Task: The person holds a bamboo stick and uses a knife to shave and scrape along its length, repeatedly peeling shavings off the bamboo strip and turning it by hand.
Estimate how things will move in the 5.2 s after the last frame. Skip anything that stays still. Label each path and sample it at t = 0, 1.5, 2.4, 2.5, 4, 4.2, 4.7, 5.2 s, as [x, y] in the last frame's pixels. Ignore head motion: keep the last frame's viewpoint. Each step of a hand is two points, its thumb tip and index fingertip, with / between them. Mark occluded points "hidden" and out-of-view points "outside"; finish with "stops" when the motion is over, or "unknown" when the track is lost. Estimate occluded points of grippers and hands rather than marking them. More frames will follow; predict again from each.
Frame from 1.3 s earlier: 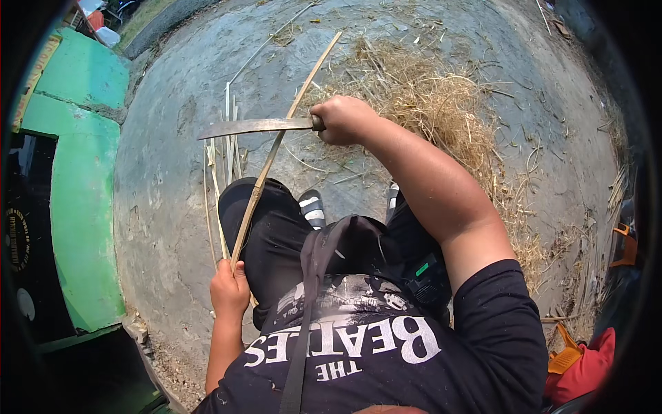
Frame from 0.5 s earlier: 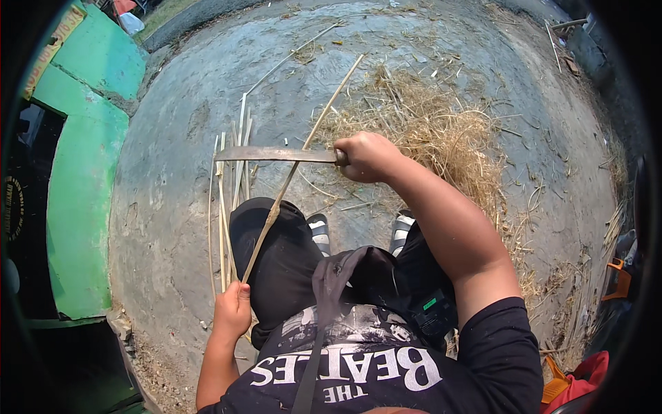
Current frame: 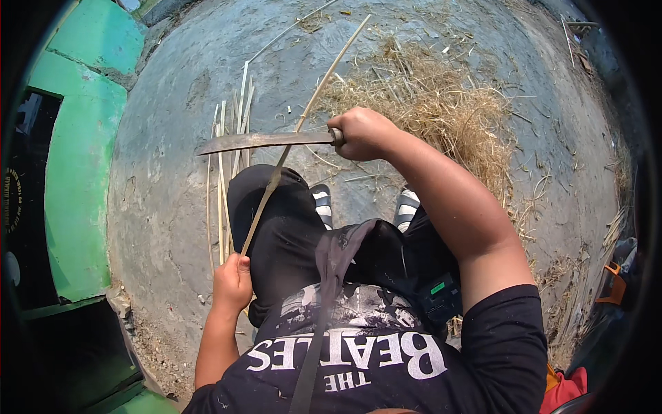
long bamboo strip: [287, 152] [284, 157] [295, 161] [289, 164] [143, 80] [157, 64] [235, 113] [250, 153]
long knife with wooden handle: [271, 140] [305, 92] [369, 59] [370, 55] [313, 55] [313, 53] [312, 43] [289, 87]
left hand: [247, 257]/[242, 270] [237, 264]/[234, 278] [232, 270]/[233, 281] [231, 269]/[233, 280] [229, 94]/[256, 77] [233, 86]/[256, 67] [162, 138]/[106, 133] [167, 172]/[156, 154]
right hand: [340, 146]/[337, 139] [362, 120]/[359, 117] [380, 114]/[380, 108] [388, 107]/[388, 102] [337, 127]/[336, 116] [339, 132]/[341, 123] [345, 145]/[346, 131] [355, 156]/[352, 140]

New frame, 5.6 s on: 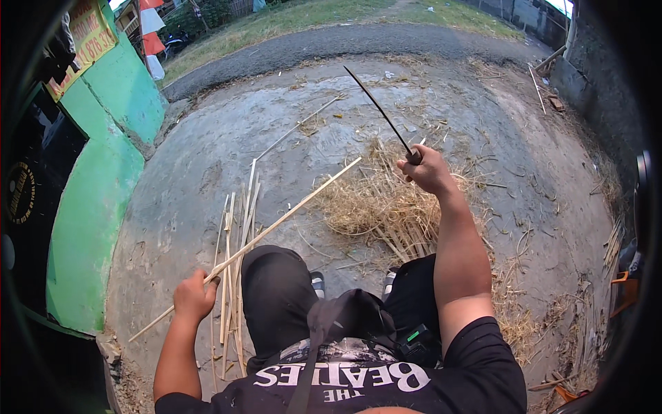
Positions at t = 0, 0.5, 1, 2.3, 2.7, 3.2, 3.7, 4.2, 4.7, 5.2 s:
long bamboo strip: [246, 248] [268, 271] [263, 273] [271, 280] [261, 264] [247, 259] [248, 259] [260, 262] [260, 266] [246, 281]
long knife with wooden handle: [384, 116] [268, 241] [269, 236] [287, 210] [286, 205] [283, 203] [282, 201] [275, 207] [277, 213] [331, 145]
left hand: [216, 279]/[207, 281] [254, 302]/[242, 311] [257, 303]/[248, 315] [256, 313]/[255, 323] [240, 307]/[241, 316] [230, 302]/[231, 313] [232, 300]/[234, 310] [245, 309]/[243, 316] [242, 317]/[240, 324] [227, 331]/[227, 338]
right hand: [396, 165]/[405, 164] [320, 239]/[320, 234] [324, 232]/[321, 227] [340, 218]/[336, 212] [336, 209]/[337, 201] [327, 209]/[328, 202] [329, 211]/[329, 204] [330, 209]/[333, 207] [334, 203]/[339, 199] [362, 178]/[368, 177]

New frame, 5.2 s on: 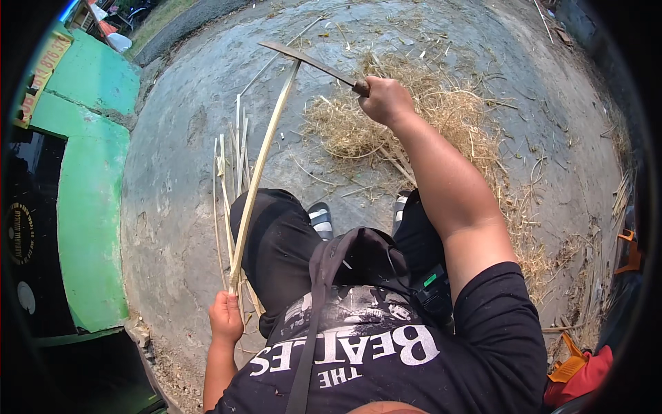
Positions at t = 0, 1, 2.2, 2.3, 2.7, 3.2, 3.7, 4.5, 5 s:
long bamboo strip: [243, 233] [241, 219] [258, 228] stops
long knife with wooden handle: [316, 64] [343, 42] [263, 148] [298, 91] [272, 133] [297, 107] [281, 125] [267, 152] [260, 166]
left hand: [232, 294]/[235, 301] [235, 279]/[235, 286] [248, 284]/[246, 282] [247, 283]/[246, 283] [248, 281]/[250, 289] [247, 278]/[249, 289] [246, 276]/[249, 287] [248, 270]/[248, 279] [250, 273]/[250, 283]
right hand: [359, 97]/[365, 95] [365, 90]/[381, 88] [328, 140]/[329, 135] [342, 122]/[343, 117] [335, 137]/[337, 132] [348, 132]/[349, 123] [339, 129]/[339, 123] [328, 150]/[326, 146] [323, 156]/[323, 151]

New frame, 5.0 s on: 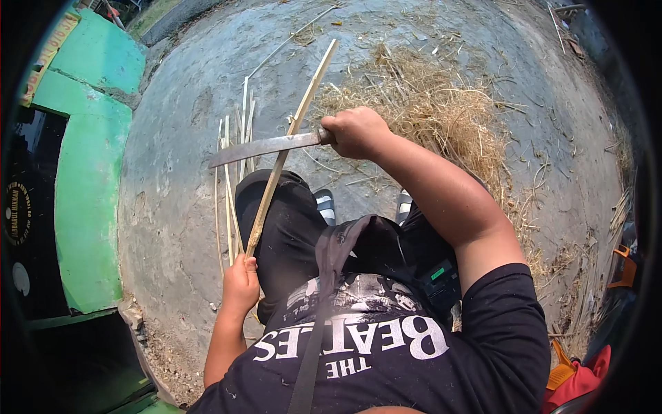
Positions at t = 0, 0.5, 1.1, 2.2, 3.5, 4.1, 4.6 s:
long bamboo strip: [263, 209] [259, 211] [262, 218] [260, 176] [330, 146] [296, 146] [294, 151]
long knife with wooden handle: [269, 146] [282, 115] [294, 109] [315, 38] [407, 11] [277, 132] [265, 169]
left hand: [252, 255]/[250, 265] [247, 262]/[247, 271] [242, 271]/[241, 279] [243, 236]/[245, 247] [286, 275]/[285, 268] [261, 257]/[269, 269] [263, 254]/[267, 265]
right hand: [335, 140]/[335, 135] [345, 121]/[346, 117] [354, 117]/[355, 114] [349, 90]/[355, 86] [368, 54]/[362, 51] [341, 129]/[347, 121] [329, 138]/[331, 133]

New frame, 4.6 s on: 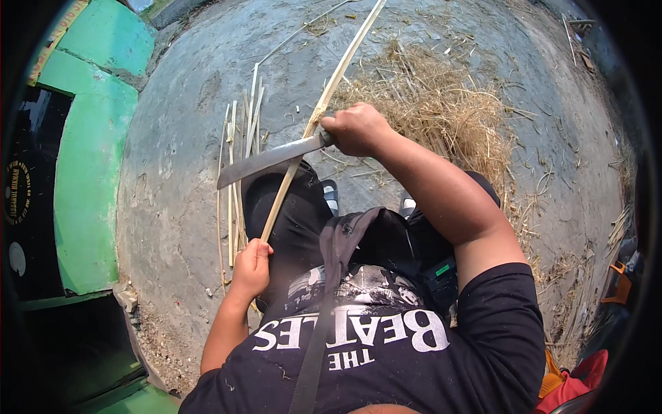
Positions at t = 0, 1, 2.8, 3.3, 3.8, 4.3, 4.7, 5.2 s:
long bamboo strip: [304, 140] [305, 131] [310, 124] [305, 121] [313, 122] [311, 120] [304, 119] [300, 111]
long knife with wooden handle: [274, 156] [292, 119] [294, 120] [284, 133] [284, 146] [331, 69] [311, 70] [376, 14]
left hand: [266, 241]/[269, 253] [264, 238]/[268, 251] [264, 237]/[270, 250] [264, 238]/[269, 250] [263, 231]/[265, 244] [259, 241]/[261, 252] [245, 248]/[248, 258] [246, 246]/[250, 258]
right hand: [340, 129]/[342, 125] [354, 117]/[355, 115] [355, 125]/[357, 117] [347, 131]/[349, 124] [343, 124]/[346, 121] [375, 89]/[378, 90] [368, 93]/[372, 89] [389, 71]/[392, 67]

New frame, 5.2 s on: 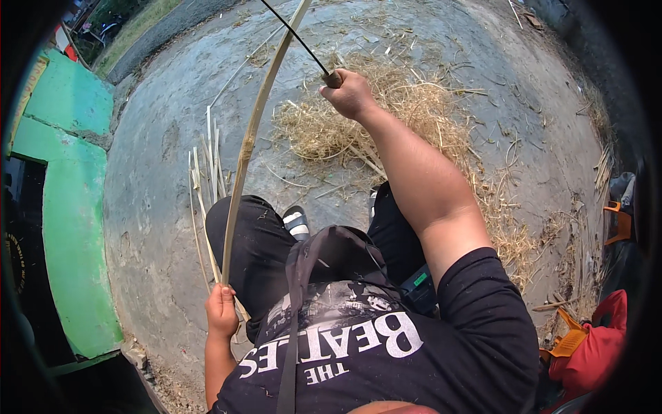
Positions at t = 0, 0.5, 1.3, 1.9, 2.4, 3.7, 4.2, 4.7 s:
long bamboo strip: [246, 150] [265, 145] [262, 168] [258, 175] [255, 181] [248, 195] [253, 196] [239, 198]
long knife with wooden handle: [297, 37] [242, 108] [243, 159] [245, 137] [252, 125] [242, 75] [237, 90] [225, 176]
left hand: [225, 287]/[232, 297] [233, 282]/[238, 292] [234, 294]/[238, 300] [236, 306]/[236, 307] [230, 306]/[227, 305] [227, 313]/[202, 299] [253, 232]/[234, 213] [247, 213]/[243, 224]
right hand: [321, 91]/[324, 85] [303, 116]/[304, 111] [308, 139]/[302, 134] [308, 138]/[304, 133] [312, 133]/[307, 130] [284, 133]/[285, 127] [283, 141]/[280, 133] [290, 159]/[287, 152]

